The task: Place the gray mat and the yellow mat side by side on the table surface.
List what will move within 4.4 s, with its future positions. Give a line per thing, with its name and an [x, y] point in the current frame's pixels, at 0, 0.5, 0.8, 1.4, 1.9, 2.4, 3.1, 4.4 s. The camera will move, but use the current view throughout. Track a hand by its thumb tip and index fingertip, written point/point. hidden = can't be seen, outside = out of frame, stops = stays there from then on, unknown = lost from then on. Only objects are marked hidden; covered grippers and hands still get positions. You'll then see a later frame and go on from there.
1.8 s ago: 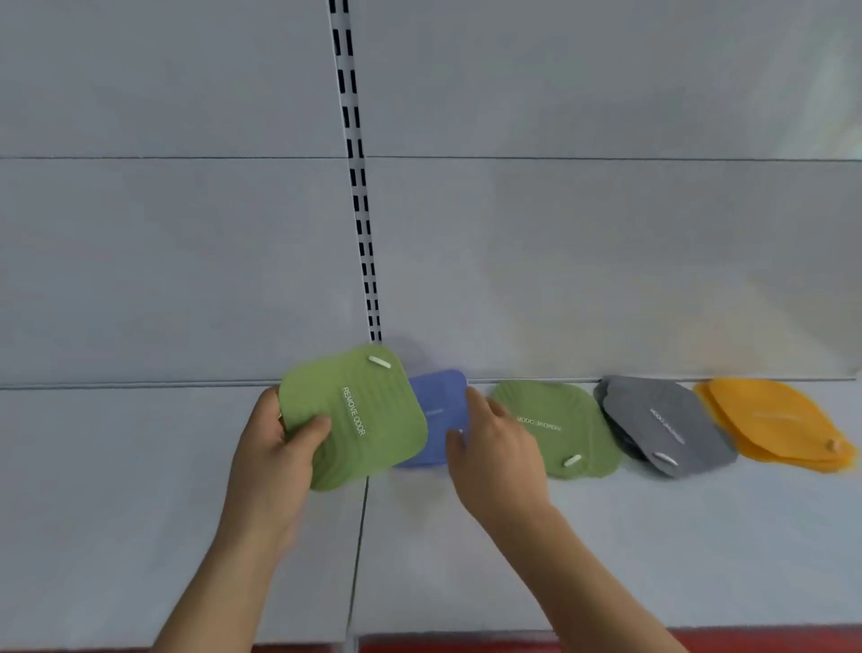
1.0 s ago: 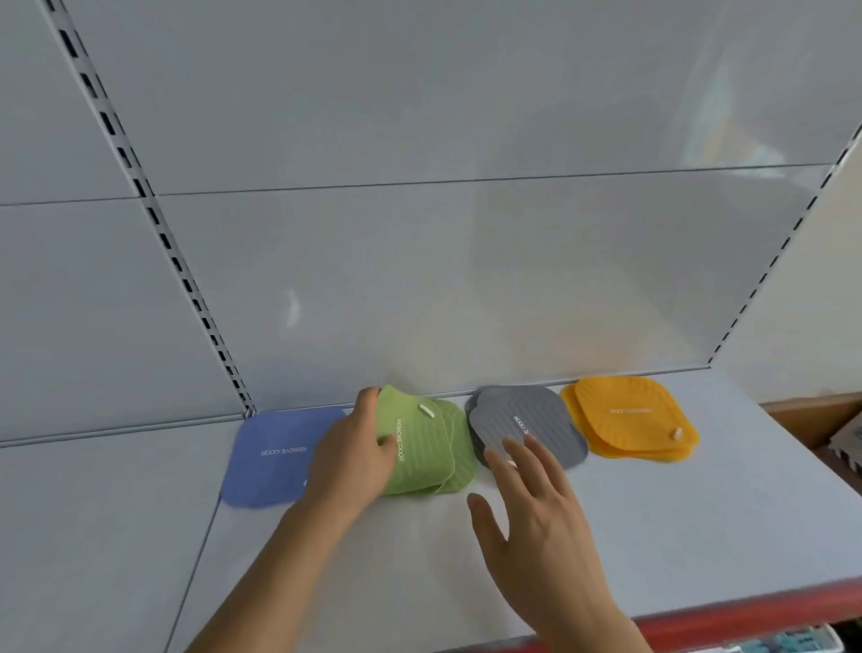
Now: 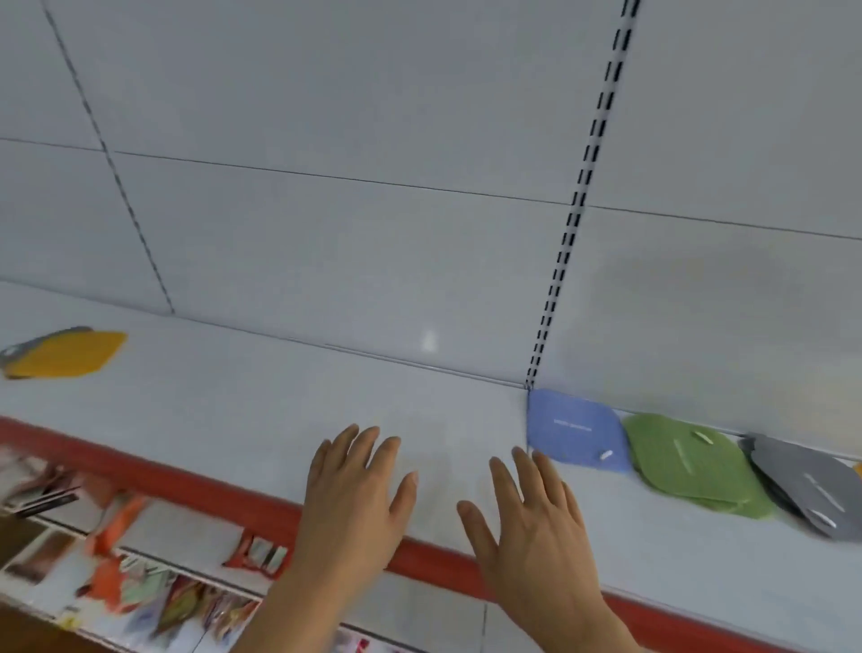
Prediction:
gray silicone mat: [34, 345] [34, 345] [34, 345] [34, 345] [33, 363] [38, 356] [18, 332] [395, 536]
yellow silicone mat: [67, 354] [67, 354] [67, 354] [49, 354] [50, 340] [104, 364] [59, 377] outside
left hand: [409, 475]/[390, 453] [67, 482]/[72, 468] outside/[1, 406] [33, 353]/[37, 349] [43, 351]/[35, 351] [59, 352]/[33, 353] [36, 331]/[40, 333] [391, 511]/[420, 484]
right hand: [466, 505]/[496, 476] [144, 478]/[205, 445] [57, 407]/[118, 387] outside/[59, 355] [46, 358]/[48, 370] [134, 352]/[139, 342] [96, 373]/[94, 371] outside

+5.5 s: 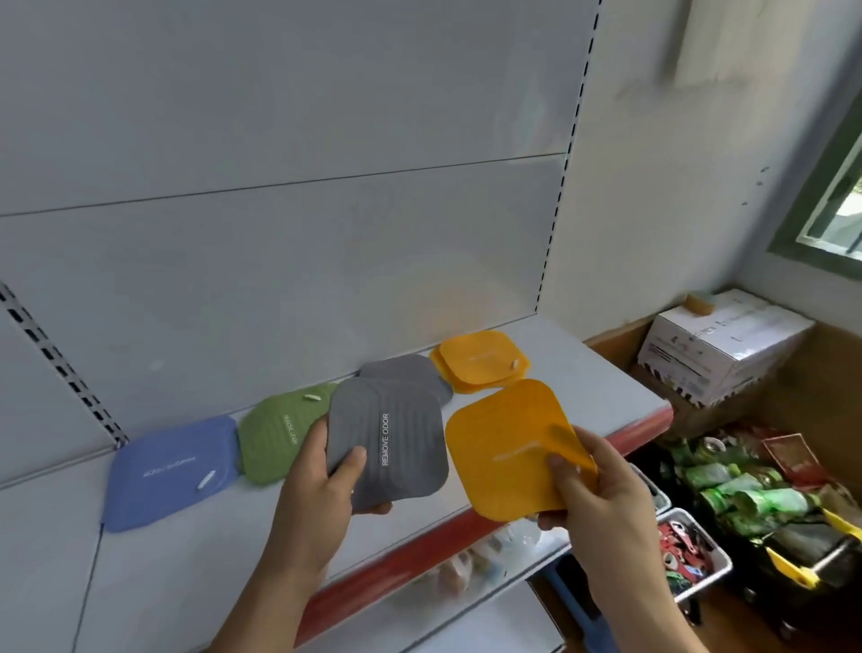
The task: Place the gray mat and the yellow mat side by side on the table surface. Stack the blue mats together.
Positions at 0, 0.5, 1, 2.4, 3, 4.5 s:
blue silicone mat: [171, 470] [171, 470] [171, 470] [171, 470] [171, 470] [151, 454]
gray silicone mat: [387, 439] [404, 377] [412, 382] stops
yellow silicone mat: [516, 450] [508, 378] [500, 343] [484, 353] stops
left hand: [359, 451]/[362, 412] [385, 388]/[383, 359] [395, 385]/[358, 356] [211, 511]/[179, 498] [167, 501]/[126, 520] [105, 453]/[124, 429]
right hand: [557, 458]/[559, 432] [540, 375]/[539, 358] [531, 338]/[529, 321] [317, 471]/[318, 438] [231, 523]/[249, 484] [215, 474]/[216, 423]

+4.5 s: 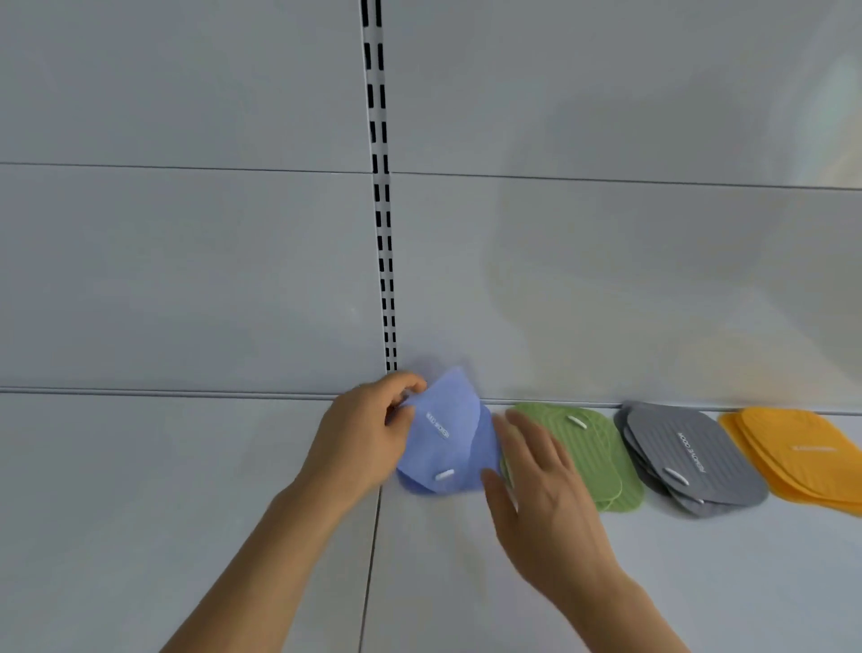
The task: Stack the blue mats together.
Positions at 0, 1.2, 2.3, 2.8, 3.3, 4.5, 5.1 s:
blue silicone mat: [439, 428] [333, 439] [303, 425] [369, 454] hidden hidden hidden
blue silicone mat: [482, 455] [482, 455] [413, 466] [419, 457] [421, 467] [327, 459] [321, 460]
left hand: [403, 410]/[422, 394] [299, 419]/[308, 397] [278, 409]/[280, 378] [376, 425]/[422, 406] [415, 436]/[437, 418] [311, 418]/[330, 417] [311, 419]/[330, 416]
right hand: [492, 475]/[499, 421] [440, 456]/[444, 416] [440, 430]/[418, 433] [436, 411]/[431, 409] [431, 428]/[422, 409] [435, 462]/[450, 415] [439, 437]/[483, 406]

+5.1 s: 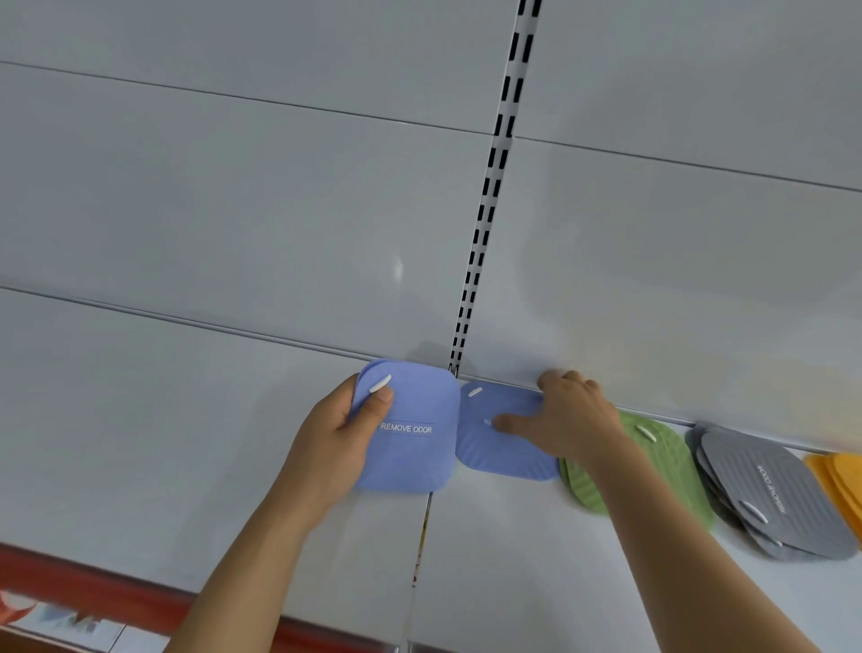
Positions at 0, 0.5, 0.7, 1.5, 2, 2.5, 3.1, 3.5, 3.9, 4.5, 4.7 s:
blue silicone mat: [505, 429] [498, 430] [500, 427] [641, 468] [563, 453] [584, 461] [558, 460] [547, 451] [541, 445] [513, 419] [508, 422]
left hand: [383, 383]/[400, 384] [386, 383]/[404, 387] [378, 375]/[395, 372] [493, 412]/[511, 392] [450, 431]/[474, 407] [471, 434]/[492, 416] [477, 446]/[490, 422] [468, 448]/[472, 424] [464, 448]/[465, 427] [447, 412]/[450, 416] [453, 408]/[458, 389]
right hand: [495, 423]/[541, 399] [513, 427]/[539, 401] [531, 403]/[529, 396] [553, 424]/[560, 421] [522, 453]/[519, 444] [541, 470]/[546, 449] [541, 476]/[548, 455] [544, 480]/[545, 460] [546, 481]/[546, 454] [545, 433]/[546, 393] [541, 436]/[544, 405]

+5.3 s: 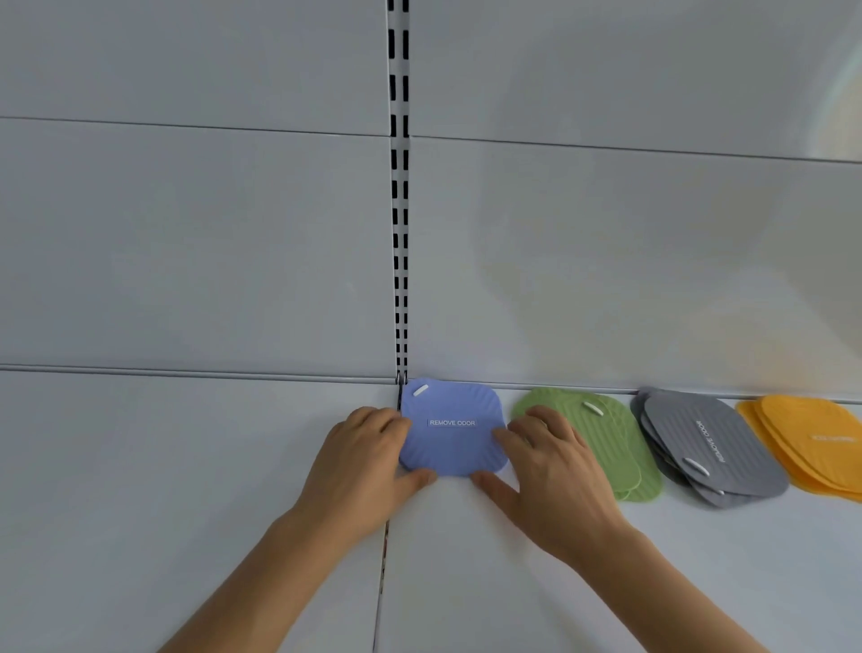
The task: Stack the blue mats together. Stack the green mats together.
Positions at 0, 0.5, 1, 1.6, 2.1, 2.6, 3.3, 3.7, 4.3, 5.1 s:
green silicone mat: [587, 436] [587, 436] [587, 436] [637, 447] [792, 447] [585, 458] [687, 393] [702, 410] hidden hidden
green silicone mat: hidden hidden hidden hidden hidden [571, 437] [634, 444] [626, 435] [614, 454] [522, 460]
left hand: [432, 478]/[404, 449] [420, 472]/[393, 462] [448, 465]/[420, 451] [554, 446]/[528, 394] [602, 389]/[584, 390] [472, 419]/[480, 405] [536, 365]/[551, 357] [578, 406]/[573, 379] [581, 391]/[596, 400] [503, 410]/[505, 408]
right hand: [481, 473]/[505, 457] [484, 469]/[507, 462] [531, 457]/[541, 443] [589, 448]/[595, 395] [658, 385]/[649, 360] [585, 446]/[591, 411] [643, 406]/[635, 381] [641, 433]/[653, 396] [626, 418]/[622, 414] [589, 438]/[584, 402]

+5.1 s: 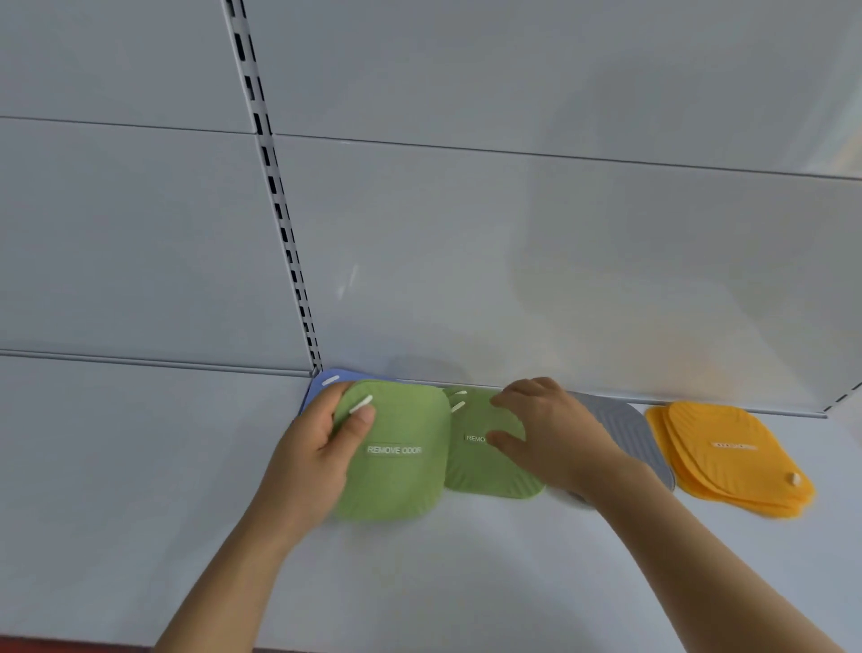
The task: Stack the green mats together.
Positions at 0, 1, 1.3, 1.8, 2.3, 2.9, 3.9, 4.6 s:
green silicone mat: [391, 451] [399, 408] hidden hidden hidden hidden hidden hidden
green silicone mat: [485, 443] [445, 450] [455, 458] [439, 452] [367, 448] [380, 434] hidden hidden
green silicone mat: hidden hidden hidden [510, 457] [477, 435] [445, 438] [424, 465] [354, 449]
green silicone mat: hidden hidden hidden hidden hidden hidden [495, 460] [473, 431]
left hand: [375, 402]/[382, 401] [402, 411]/[424, 402] [417, 411]/[451, 405] [411, 420]/[425, 405] [336, 405]/[351, 388] [392, 407]/[409, 395] [394, 432]/[397, 413] [326, 415]/[327, 390]
right hand: [488, 437]/[493, 402] [450, 417]/[461, 414] [458, 422]/[473, 418] [502, 386]/[496, 374] [471, 452]/[482, 394] [453, 417]/[464, 412] [478, 398]/[467, 372] [503, 404]/[490, 400]

